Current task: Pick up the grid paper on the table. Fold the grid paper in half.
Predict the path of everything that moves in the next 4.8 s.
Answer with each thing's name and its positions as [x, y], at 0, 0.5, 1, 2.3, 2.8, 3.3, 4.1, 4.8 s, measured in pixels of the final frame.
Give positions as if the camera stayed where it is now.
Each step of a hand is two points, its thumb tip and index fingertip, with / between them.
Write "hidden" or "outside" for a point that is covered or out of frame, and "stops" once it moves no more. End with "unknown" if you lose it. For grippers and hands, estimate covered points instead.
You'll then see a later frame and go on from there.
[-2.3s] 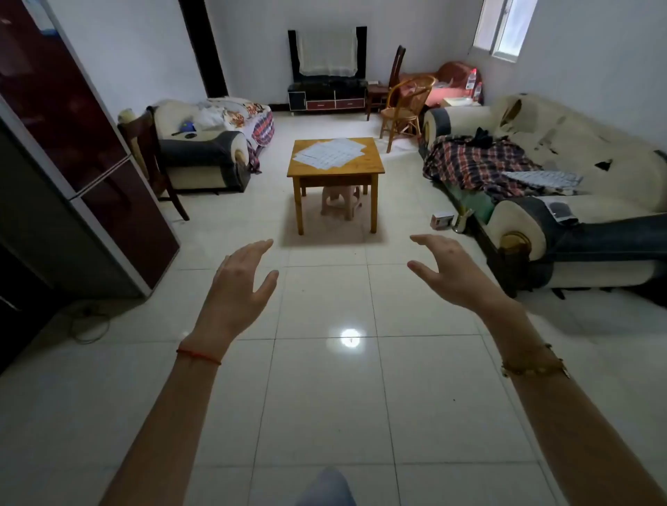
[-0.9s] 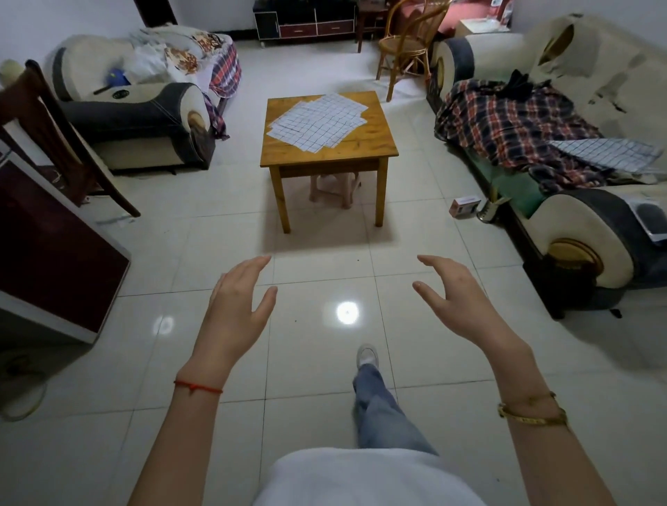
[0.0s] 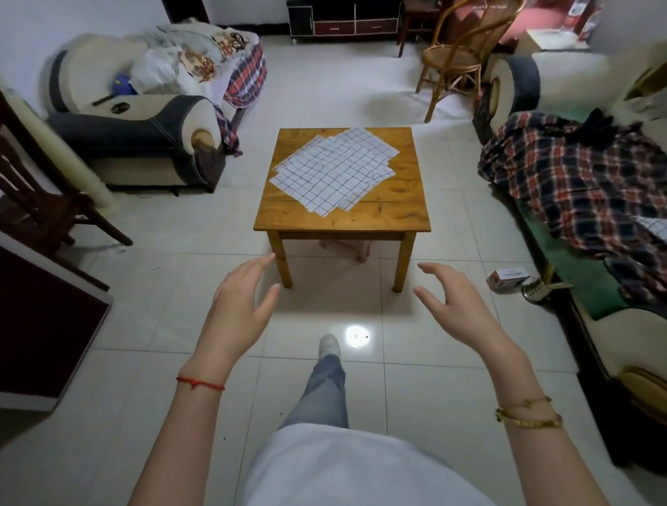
white grid paper sheet: [327, 173] [327, 173] [327, 173] [327, 173] [326, 171] [323, 150] [355, 127] [365, 52]
left hand: [276, 285]/[272, 253] [306, 152]/[303, 136] [307, 126]/[307, 116] [280, 183]/[286, 176] [283, 194]/[289, 187] [301, 164]/[304, 165] [329, 94]/[330, 95] outside
right hand: [415, 287]/[419, 262] [392, 167]/[395, 157] [381, 139]/[382, 132] [320, 203]/[322, 199] [325, 206]/[323, 205] [326, 164]/[326, 162] [379, 84]/[378, 87] outside

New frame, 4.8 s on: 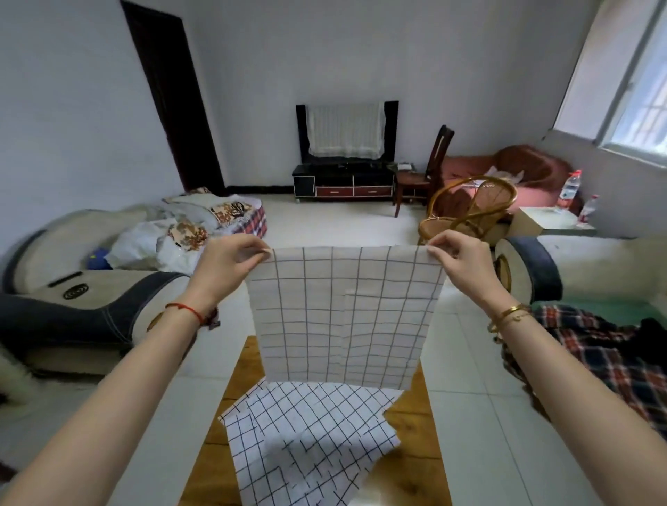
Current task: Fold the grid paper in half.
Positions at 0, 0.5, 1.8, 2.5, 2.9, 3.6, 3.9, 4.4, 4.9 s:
white grid paper sheet: [343, 318] [342, 281] [342, 308] [338, 370] [334, 399] [328, 403] [330, 415] [331, 420] [332, 432]
left hand: [268, 258]/[269, 251] [259, 203]/[262, 195] [238, 253]/[246, 242] [270, 275]/[274, 272] [282, 299]/[285, 299] [273, 346]/[279, 345] [273, 369]/[279, 369] [279, 416]/[286, 416] [273, 451]/[286, 448]
right hand: [429, 248]/[429, 249] [447, 196]/[441, 192] [456, 236]/[454, 231] [410, 275]/[408, 274] [397, 303]/[394, 303] [378, 347]/[379, 348] [378, 371]/[375, 370] [387, 415]/[383, 414] [388, 439]/[385, 443]

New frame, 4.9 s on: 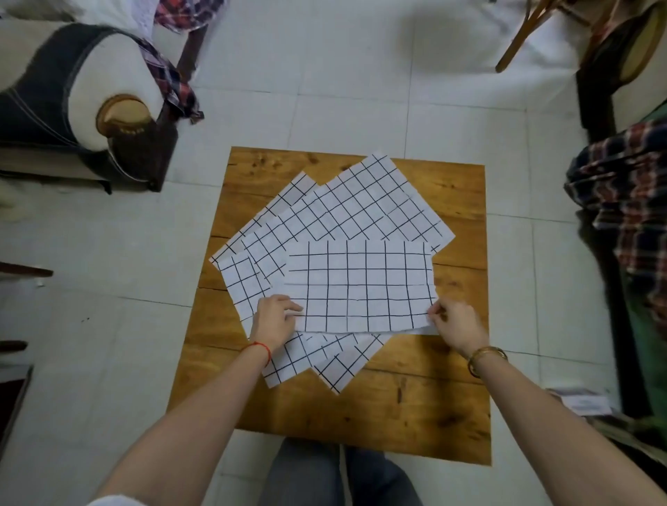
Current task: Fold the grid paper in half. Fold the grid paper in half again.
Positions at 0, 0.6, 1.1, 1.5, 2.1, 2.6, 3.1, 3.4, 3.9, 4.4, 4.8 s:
white grid paper sheet: [357, 286] [348, 281] [353, 281] [346, 284] [353, 284] [356, 286] [330, 280] [341, 279] [356, 275] [364, 286] [364, 289]
left hand: [283, 317]/[301, 311] [297, 275]/[299, 247] [300, 271]/[298, 243] [299, 276]/[299, 246] [294, 281]/[283, 274] [296, 280]/[287, 281] [286, 266]/[278, 270] [316, 262]/[311, 262] [358, 277]/[356, 269] [329, 298]/[329, 271] [329, 277]/[328, 257]
right hand: [437, 315]/[431, 317] [358, 260]/[356, 244] [318, 268]/[317, 246] [385, 260]/[393, 244] [372, 276]/[373, 251] [365, 287]/[366, 255] [326, 291]/[333, 255] [321, 288]/[328, 258] [399, 271]/[389, 273] [397, 284]/[399, 291] [400, 290]/[403, 284]

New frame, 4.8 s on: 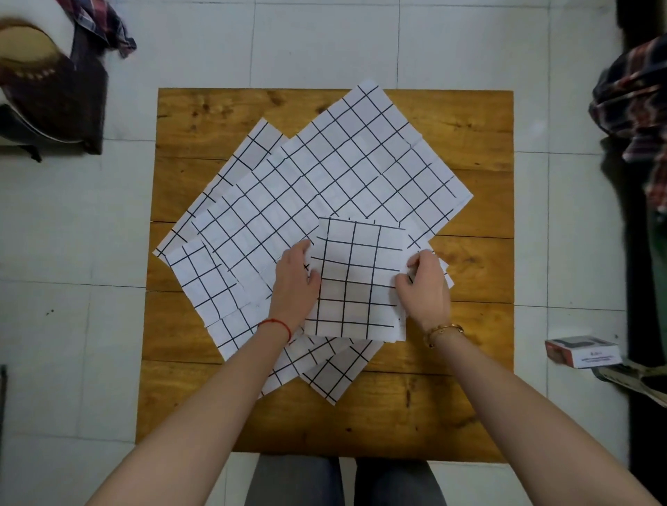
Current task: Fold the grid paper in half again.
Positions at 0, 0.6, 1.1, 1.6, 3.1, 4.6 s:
white grid paper sheet: [359, 280] [358, 280] [360, 268] [365, 266] [359, 263] [358, 267]
left hand: [312, 267]/[309, 241] [322, 219]/[321, 218] [313, 213]/[313, 206] [321, 220]/[312, 223] [326, 254]/[315, 210] [321, 335]/[318, 303]
right hand: [405, 276]/[409, 268] [400, 233]/[405, 225] [401, 212]/[401, 213] [403, 210]/[401, 217] [372, 241]/[377, 212] [356, 266]/[348, 234]

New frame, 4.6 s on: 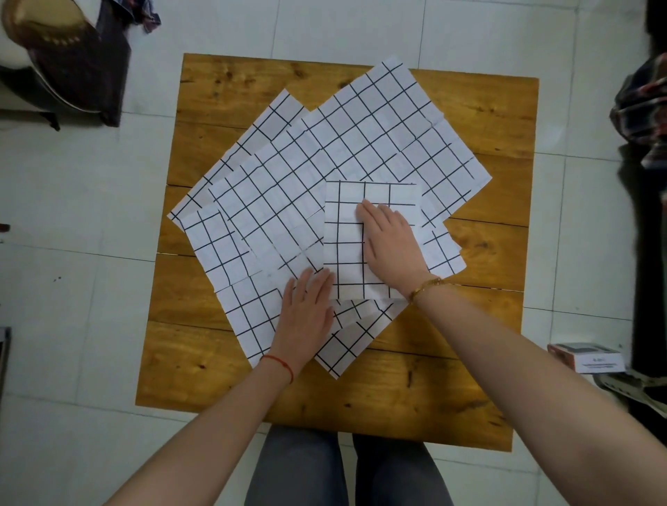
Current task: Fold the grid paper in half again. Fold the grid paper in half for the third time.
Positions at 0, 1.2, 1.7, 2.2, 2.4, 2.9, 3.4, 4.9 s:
white grid paper sheet: [370, 242] [375, 243] [374, 245] [371, 241] [368, 243] [367, 256] stops
left hand: [328, 307]/[327, 276] [330, 258]/[326, 236] [333, 248]/[326, 244] [322, 243]/[319, 220] [316, 242]/[320, 228] [323, 231]/[322, 230] [320, 261]/[320, 226] [317, 313]/[318, 278]
right hand: [368, 240]/[363, 209] [428, 244]/[430, 242] [416, 241]/[422, 245] [425, 238]/[436, 229] [417, 251]/[419, 238] [425, 221]/[426, 247] [378, 241]/[374, 216] [338, 306]/[334, 275]

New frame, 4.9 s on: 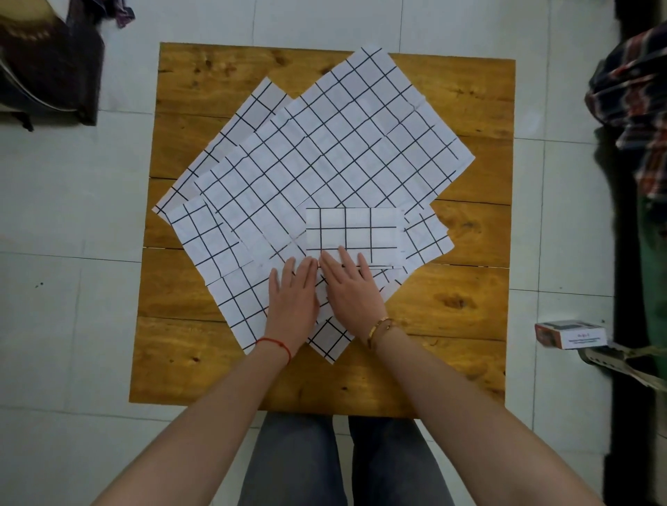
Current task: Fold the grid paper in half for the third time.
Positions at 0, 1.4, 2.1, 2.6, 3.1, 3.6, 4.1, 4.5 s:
white grid paper sheet: [353, 237] [350, 238] [343, 263] [245, 307] [159, 356] [150, 357] [140, 364] [154, 357]
left hand: [310, 299]/[310, 264] [349, 267]/[350, 272] [310, 268]/[308, 265] [214, 303]/[214, 297] [129, 353]/[138, 342] [120, 365]/[122, 341] [181, 329]/[182, 302] [241, 295]/[244, 267]
right hand: [331, 291]/[326, 261] [366, 207]/[368, 204] [372, 256]/[374, 254] [280, 311]/[283, 310] [193, 359]/[192, 359] [190, 353]/[196, 354] [282, 302]/[287, 306] [304, 303]/[316, 284]

